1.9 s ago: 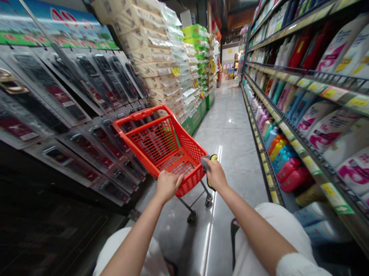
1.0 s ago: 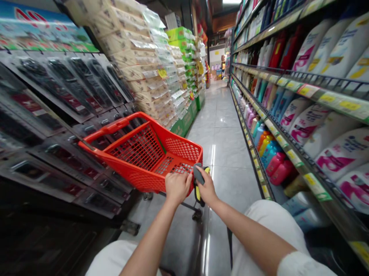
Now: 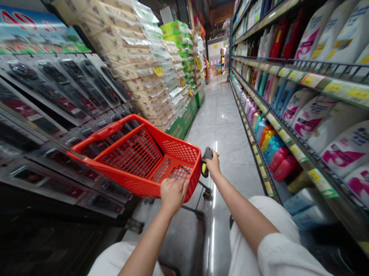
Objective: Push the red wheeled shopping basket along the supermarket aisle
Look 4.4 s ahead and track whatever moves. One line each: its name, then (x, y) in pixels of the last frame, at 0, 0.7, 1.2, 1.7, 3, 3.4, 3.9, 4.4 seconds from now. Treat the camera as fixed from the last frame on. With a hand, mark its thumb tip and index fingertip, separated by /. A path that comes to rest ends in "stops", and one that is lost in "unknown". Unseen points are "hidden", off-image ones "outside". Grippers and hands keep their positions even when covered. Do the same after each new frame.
grey and yellow cleaning cloth: (206, 161) (202, 179) (199, 182) hidden (199, 182) (199, 179) (200, 179) (196, 172)
left hand: (188, 180)/(184, 187) (187, 179)/(183, 186) (191, 172)/(186, 180) (193, 170)/(188, 177) (192, 172)/(189, 180) (192, 172)/(188, 180) (193, 173)/(190, 181) (178, 177)/(174, 180)
right hand: (206, 160)/(208, 147) (202, 174)/(201, 163) (200, 177)/(199, 164) unknown

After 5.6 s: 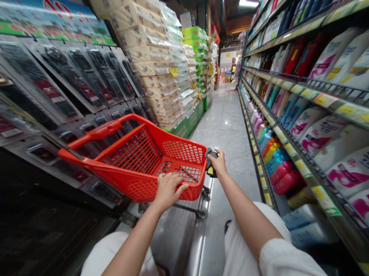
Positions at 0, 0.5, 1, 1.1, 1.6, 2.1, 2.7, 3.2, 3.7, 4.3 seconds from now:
red wheeled shopping basket: (146, 161) (147, 156) (152, 156) (150, 156) (148, 155) stops
grey and yellow cleaning cloth: (210, 162) (202, 183) (209, 163) (207, 167) (206, 180) (199, 188) (190, 199) (196, 191) (200, 184) (204, 177)
left hand: (189, 183)/(183, 186) (189, 172)/(184, 173) (186, 181)/(181, 184) (188, 178)/(182, 180) (191, 166)/(185, 170) (192, 165)/(187, 168) (193, 164)/(187, 167) (192, 167)/(186, 170) (188, 171)/(183, 175) (186, 179)/(181, 180)
right hand: (209, 155)/(211, 150) (203, 174)/(202, 169) (209, 156)/(208, 152) (206, 160)/(207, 155) (205, 173)/(206, 167) unknown

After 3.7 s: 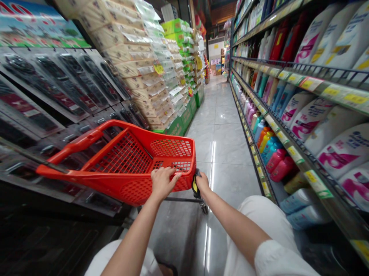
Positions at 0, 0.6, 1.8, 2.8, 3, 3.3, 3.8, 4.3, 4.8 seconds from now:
red wheeled shopping basket: (134, 163) (135, 164) (122, 181) (117, 182) (118, 181) (118, 181) (117, 181) (117, 181) (114, 182)
grey and yellow cleaning cloth: (196, 183) (199, 175) (184, 216) (186, 212) (187, 211) (195, 190) (195, 190) (198, 168) (195, 176)
left hand: (181, 173)/(176, 177) (179, 181)/(175, 183) (177, 194)/(173, 193) (178, 192)/(175, 190) (177, 191)/(175, 191) (173, 190)/(174, 193) (174, 190)/(174, 193) (174, 192)/(175, 194) (145, 189)/(143, 187)
right hand: (195, 173)/(194, 167) (198, 169)/(197, 162) (186, 207)/(189, 198) unknown

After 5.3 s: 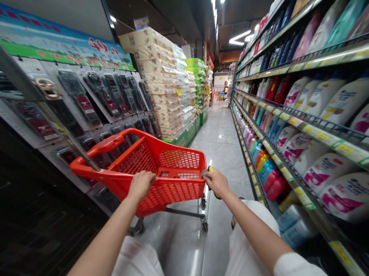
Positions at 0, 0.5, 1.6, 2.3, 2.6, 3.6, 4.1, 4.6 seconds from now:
red wheeled shopping basket: (148, 172) (158, 175) (159, 181) (157, 183) (156, 182) (156, 184) (153, 186) (154, 187)
grey and yellow cleaning cloth: (208, 176) (223, 169) (213, 172) (212, 173) (193, 177) (211, 178) (195, 183) (224, 174)
left hand: (157, 178)/(154, 182) (178, 178)/(171, 181) (182, 182)/(176, 181) (181, 182)/(176, 182) (180, 181)/(175, 181) (181, 183)/(176, 185) (176, 185)/(175, 184) (176, 188)/(177, 188)
right hand: (205, 177)/(204, 176) (220, 165)/(219, 164) (209, 167)/(208, 166) (206, 168)/(206, 168) (188, 175)/(189, 175) (213, 170)/(213, 167) (193, 187)/(190, 178) (223, 169)/(220, 164)

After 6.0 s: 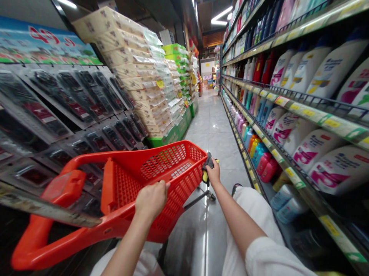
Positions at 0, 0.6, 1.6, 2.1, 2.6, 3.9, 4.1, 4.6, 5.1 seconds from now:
grey and yellow cleaning cloth: (207, 167) (205, 180) (200, 183) (197, 185) hidden (185, 181) (181, 193) (182, 189) (197, 172)
right hand: (207, 166)/(208, 158) (206, 174)/(204, 169) unknown

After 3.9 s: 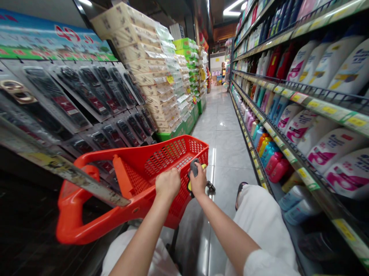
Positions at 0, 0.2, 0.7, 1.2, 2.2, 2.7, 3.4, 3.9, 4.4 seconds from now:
red wheeled shopping basket: (145, 184) (145, 185) (144, 185) (144, 185) (141, 192) (141, 193) (140, 195) (139, 190) (141, 189)
grey and yellow cleaning cloth: (193, 174) (189, 185) (190, 182) (204, 166) (205, 171) (209, 162) (200, 189) (195, 192) (192, 189)
left hand: (178, 171)/(174, 176) (178, 172)/(174, 177) (178, 172)/(174, 176) (179, 172)/(175, 178) (176, 181)/(171, 187) (175, 181)/(171, 188) (174, 181)/(171, 187) (175, 177)/(172, 182) (176, 175)/(173, 180)
right hand: (193, 173)/(194, 164) (189, 183)/(189, 174) (190, 180)/(190, 171) (203, 166)/(206, 159) (206, 170)/(209, 163) (210, 161)/(212, 153) (199, 187)/(202, 181) (196, 188)/(199, 179) (192, 187)/(195, 178)

